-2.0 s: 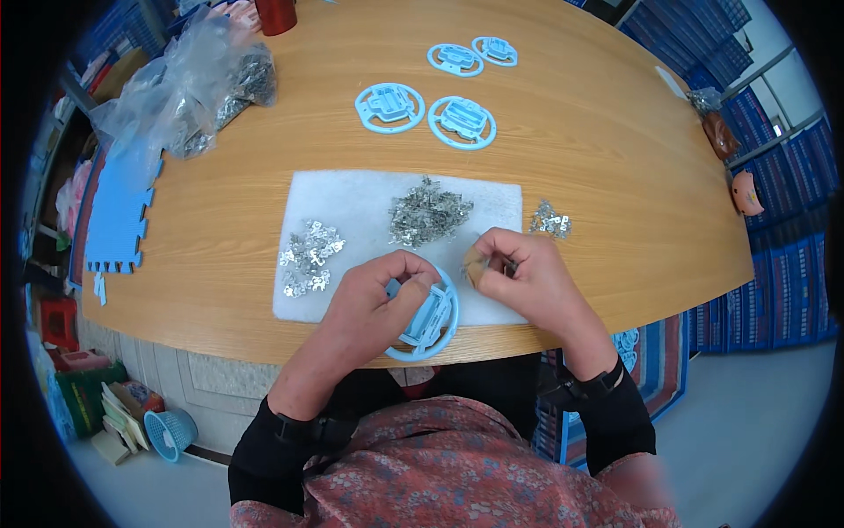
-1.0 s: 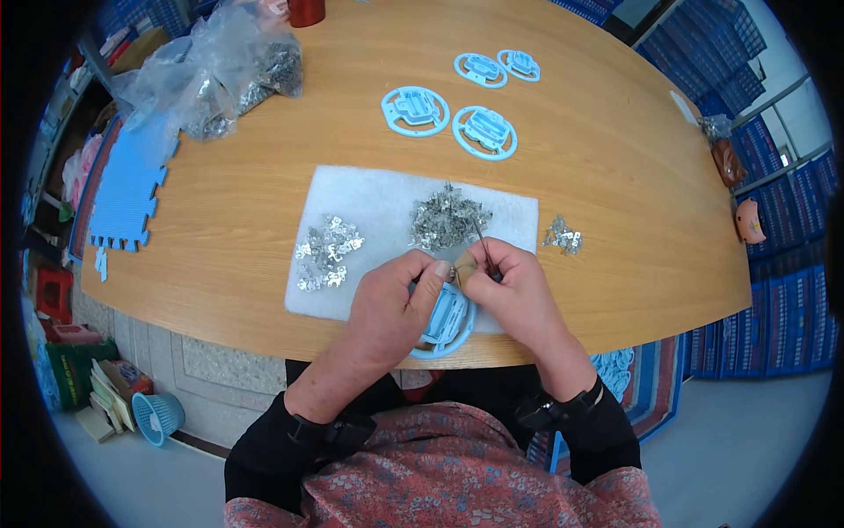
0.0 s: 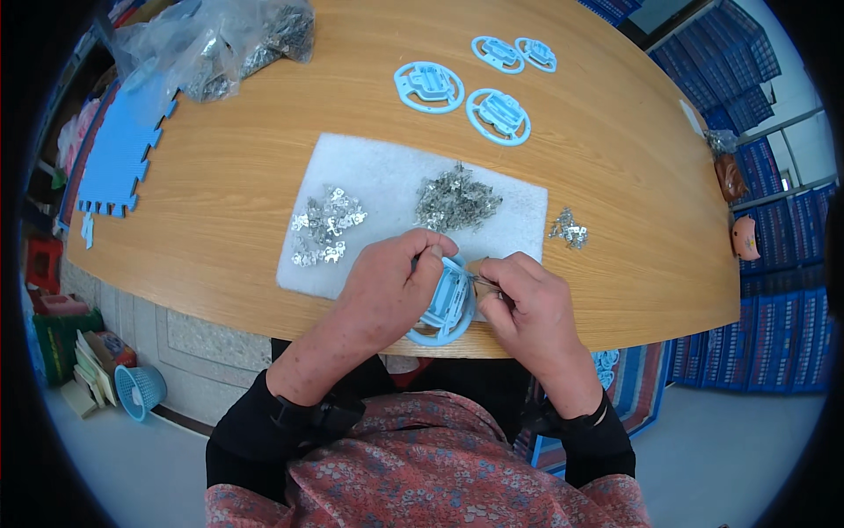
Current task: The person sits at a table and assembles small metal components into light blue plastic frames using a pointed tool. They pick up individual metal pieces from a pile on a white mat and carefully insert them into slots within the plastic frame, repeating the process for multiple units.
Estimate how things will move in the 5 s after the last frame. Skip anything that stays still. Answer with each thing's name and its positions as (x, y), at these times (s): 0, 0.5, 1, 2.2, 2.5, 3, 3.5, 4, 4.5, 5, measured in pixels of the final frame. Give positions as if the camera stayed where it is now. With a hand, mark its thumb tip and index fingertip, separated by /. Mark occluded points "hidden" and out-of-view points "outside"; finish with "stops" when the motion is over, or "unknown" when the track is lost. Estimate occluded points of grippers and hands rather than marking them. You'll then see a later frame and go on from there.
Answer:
light blue plastic steering wheel frame: (440, 300) (439, 300) (442, 301) (392, 297) (391, 289) (384, 270) (389, 268) (394, 276) (415, 284) (448, 298)
thin pointed metal tool: (483, 281) (478, 275) (492, 273) (492, 296) (435, 299) (443, 312) (478, 278) (435, 286) (447, 285) (497, 268)
left hand: (436, 249)/(444, 252) (437, 250)/(445, 251) (438, 251)/(446, 250) (398, 260)/(442, 260) (395, 257)/(440, 255) (385, 243)/(440, 244) (386, 232)/(440, 232) (391, 257)/(436, 235) (422, 274)/(451, 246) (434, 281)/(439, 240)
right hand: (479, 294)/(479, 275) (469, 291)/(478, 270) (481, 288)/(485, 261) (446, 300)/(441, 279) (441, 311)/(431, 282) (442, 324)/(444, 291) (482, 292)/(482, 274) (441, 304)/(446, 275) (450, 297)/(445, 282) (485, 288)/(481, 273)

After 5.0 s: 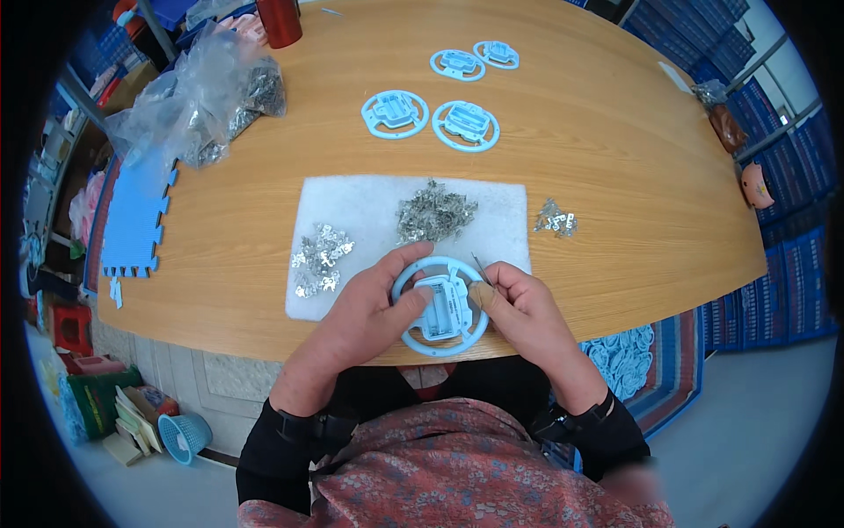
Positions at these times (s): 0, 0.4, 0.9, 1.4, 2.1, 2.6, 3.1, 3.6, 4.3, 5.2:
light blue plastic steering wheel frame: (440, 306) (439, 306) (435, 305) (439, 304) (398, 290) (361, 297) (433, 278) stops
thin pointed metal tool: (483, 271) (478, 284) (453, 297) (454, 293) (486, 267) (459, 285) (515, 250) (509, 259) (505, 258) (449, 281)
left hand: (423, 293)/(425, 254) (424, 281)/(426, 259) (414, 276)/(425, 257) (413, 278)/(426, 258) (386, 256)/(422, 246) (363, 255)/(417, 250) (386, 257)/(401, 240) (389, 265)/(402, 238) (390, 264)/(402, 241) (415, 283)/(411, 238)
right hand: (472, 292)/(470, 278) (491, 301)/(484, 277) (472, 316)/(461, 281) (474, 317)/(461, 281) (477, 293)/(465, 277) (450, 304)/(446, 287) (499, 268)/(494, 261) (493, 277)/(487, 275) (491, 277)/(485, 280) (469, 302)/(467, 283)

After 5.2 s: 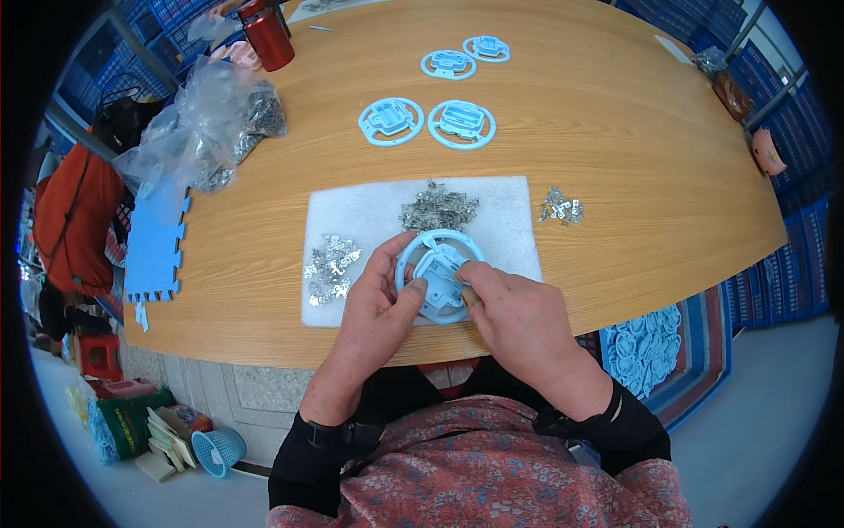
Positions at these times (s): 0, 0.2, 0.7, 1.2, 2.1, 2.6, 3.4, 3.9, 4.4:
light blue plastic steering wheel frame: (439, 277) (437, 278) (439, 278) (403, 286) (388, 289) (417, 306) (425, 313) (398, 372) (374, 330)
thin pointed metal tool: (454, 279) (451, 280) (488, 270) (493, 247) (478, 254) (472, 258) (465, 260) (359, 239) (404, 214)
small metal contact piece: hidden hidden hidden hidden hidden hidden hidden (358, 257) (388, 246)
left hand: (422, 284)/(415, 240) (423, 284)/(416, 239) (406, 280)/(411, 240) (377, 264)/(418, 245) (369, 265)/(440, 269) (408, 280)/(456, 279) (419, 294)/(460, 300) (367, 358)/(391, 320) (344, 318)/(363, 290)
right hand: (476, 298)/(471, 279) (473, 298)/(471, 284) (492, 285)/(493, 257) (484, 273)/(474, 264) (462, 276)/(459, 253) (451, 289)/(445, 272) (452, 311)/(454, 301) (373, 261)/(380, 253) (402, 253)/(404, 246)

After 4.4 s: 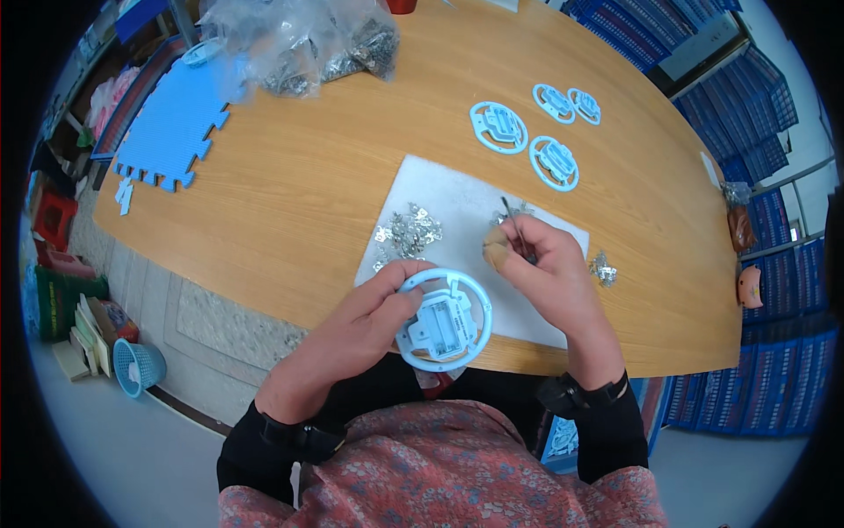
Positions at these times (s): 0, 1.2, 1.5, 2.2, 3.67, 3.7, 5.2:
light blue plastic steering wheel frame: (442, 321) (462, 315) (463, 315) (467, 314) (464, 315) (467, 315) (472, 327)
thin pointed metal tool: (514, 224) (473, 326) (475, 323) hidden hidden hidden (530, 282)
left hand: (418, 299)/(438, 277) (460, 275)/(466, 268) (460, 274)/(465, 269) (461, 274)/(467, 270) (461, 274)/(467, 267) (460, 274)/(467, 267) (494, 330)/(513, 284)
right hand: (497, 257)/(499, 251) (491, 332)/(481, 307) (501, 331)/(483, 301) (512, 317)/(496, 295) (515, 318)/(504, 301) (517, 318)/(503, 298) (503, 321)/(507, 314)

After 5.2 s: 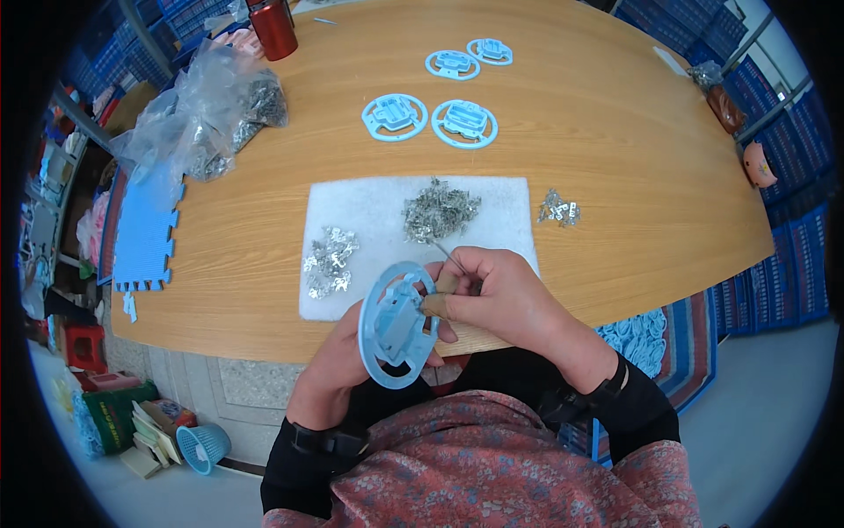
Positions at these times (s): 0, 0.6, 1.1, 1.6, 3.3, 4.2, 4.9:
light blue plastic steering wheel frame: (398, 323) (422, 323) (661, 323) hidden hidden hidden hidden
light blue plastic steering wheel frame: (394, 116) (394, 116) (394, 116) (394, 116) (467, 256) (466, 275) (464, 290)
thin pointed metal tool: (451, 259) (480, 266) hidden hidden hidden (547, 263) (544, 264)
left hand: (409, 322)/(432, 267) (423, 302)/(468, 259) (465, 300)/(480, 289) (356, 195)/(355, 176) (461, 294)/(448, 218) (418, 256)/(434, 241) (427, 269)/(437, 253)
right hand: (432, 308)/(440, 298) (454, 305)/(458, 304) (678, 324)/(667, 320) (699, 314)/(694, 312) (508, 256)/(500, 268) (515, 280)/(500, 279) (510, 283)/(497, 283)

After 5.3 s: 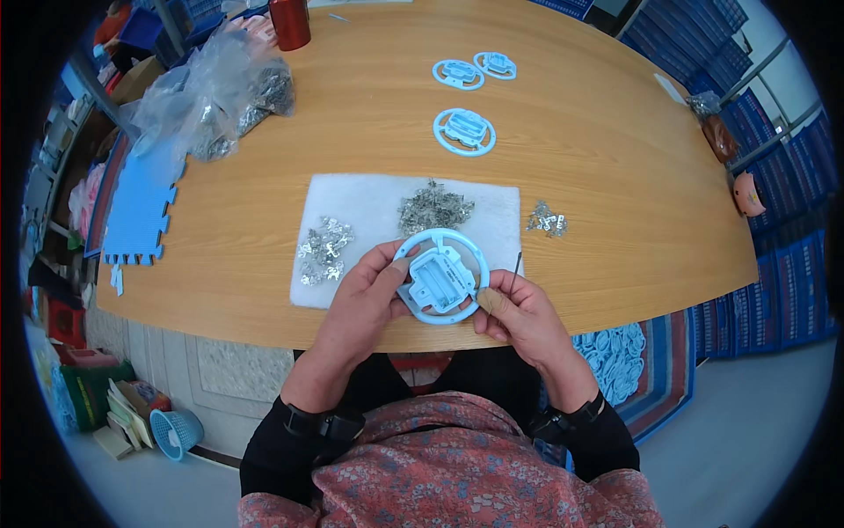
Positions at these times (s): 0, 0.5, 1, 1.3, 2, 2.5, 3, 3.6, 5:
light blue plastic steering wheel frame: (440, 276) (438, 274) (464, 313) (463, 313) (413, 296) (410, 294) (411, 304) stops
thin pointed metal tool: (517, 267) (517, 262) (535, 266) (533, 267) (521, 225) (492, 196) (455, 259) (473, 251) (464, 258)
small metal contact piece: hidden hidden hidden hidden hidden (474, 208) (435, 262) (443, 276) hidden
left hand: (403, 259)/(418, 246) (407, 265)/(415, 251) (436, 360)/(456, 350) (433, 365)/(456, 354) (396, 265)/(405, 261) (397, 264)/(409, 261) (428, 262)/(434, 270) (414, 267)/(426, 269) (404, 268)/(425, 260)
right hand: (480, 292)/(469, 289) (481, 287)/(470, 285) (501, 286)/(482, 265) (497, 287)/(482, 260) (510, 236)/(511, 226) (490, 211)/(491, 201) (453, 262)/(446, 244) (452, 279)/(454, 274) (444, 268)/(445, 268)

